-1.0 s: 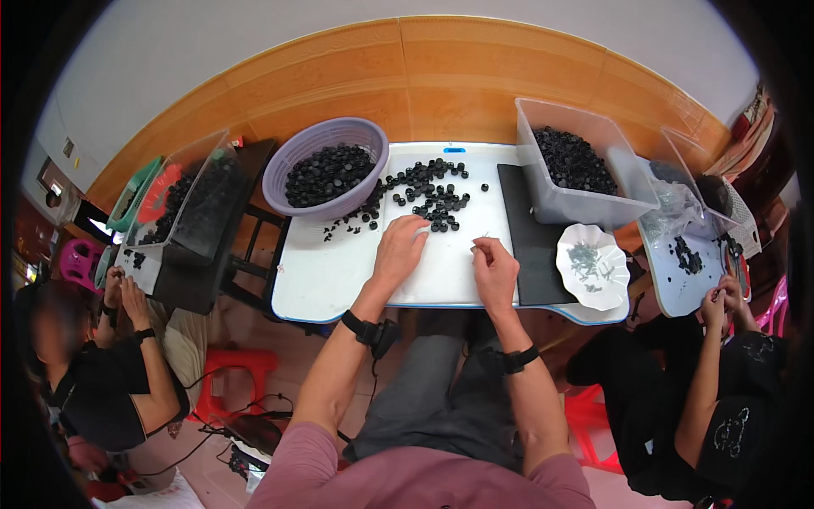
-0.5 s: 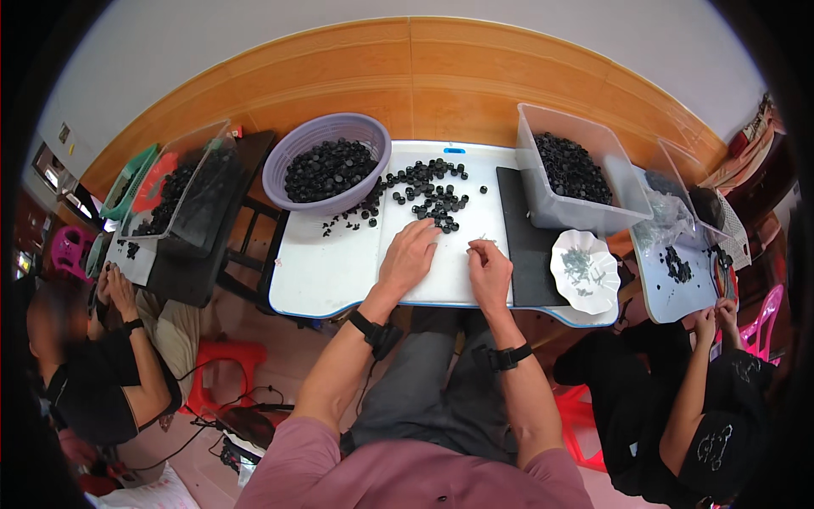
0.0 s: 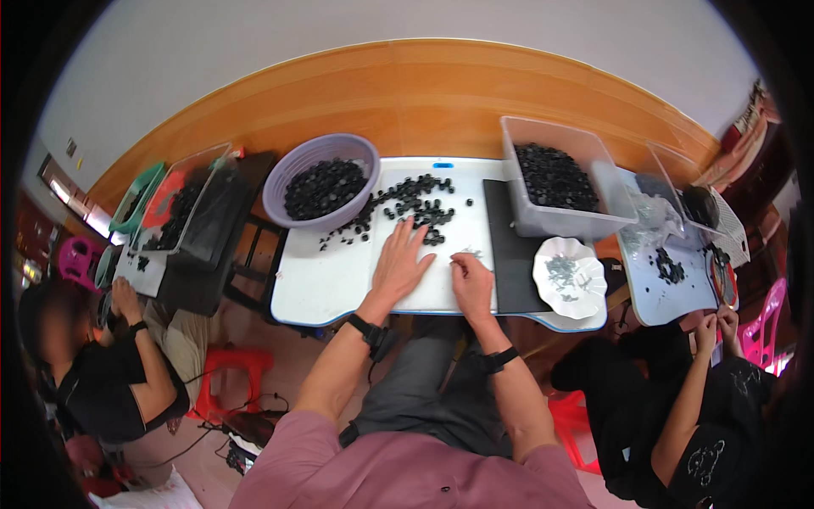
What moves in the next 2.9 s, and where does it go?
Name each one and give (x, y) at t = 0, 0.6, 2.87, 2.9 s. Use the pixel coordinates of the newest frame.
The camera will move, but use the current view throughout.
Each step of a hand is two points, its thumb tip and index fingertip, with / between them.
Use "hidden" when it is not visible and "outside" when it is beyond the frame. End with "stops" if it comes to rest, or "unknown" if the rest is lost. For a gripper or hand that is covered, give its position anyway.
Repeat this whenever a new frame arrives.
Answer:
left hand: (429, 256)/(419, 226) (499, 240)/(504, 205) (437, 244)/(446, 224) (437, 239)/(446, 220)
right hand: (455, 262)/(452, 256) (566, 183)/(565, 173) (588, 167)/(588, 164) (588, 165)/(588, 163)

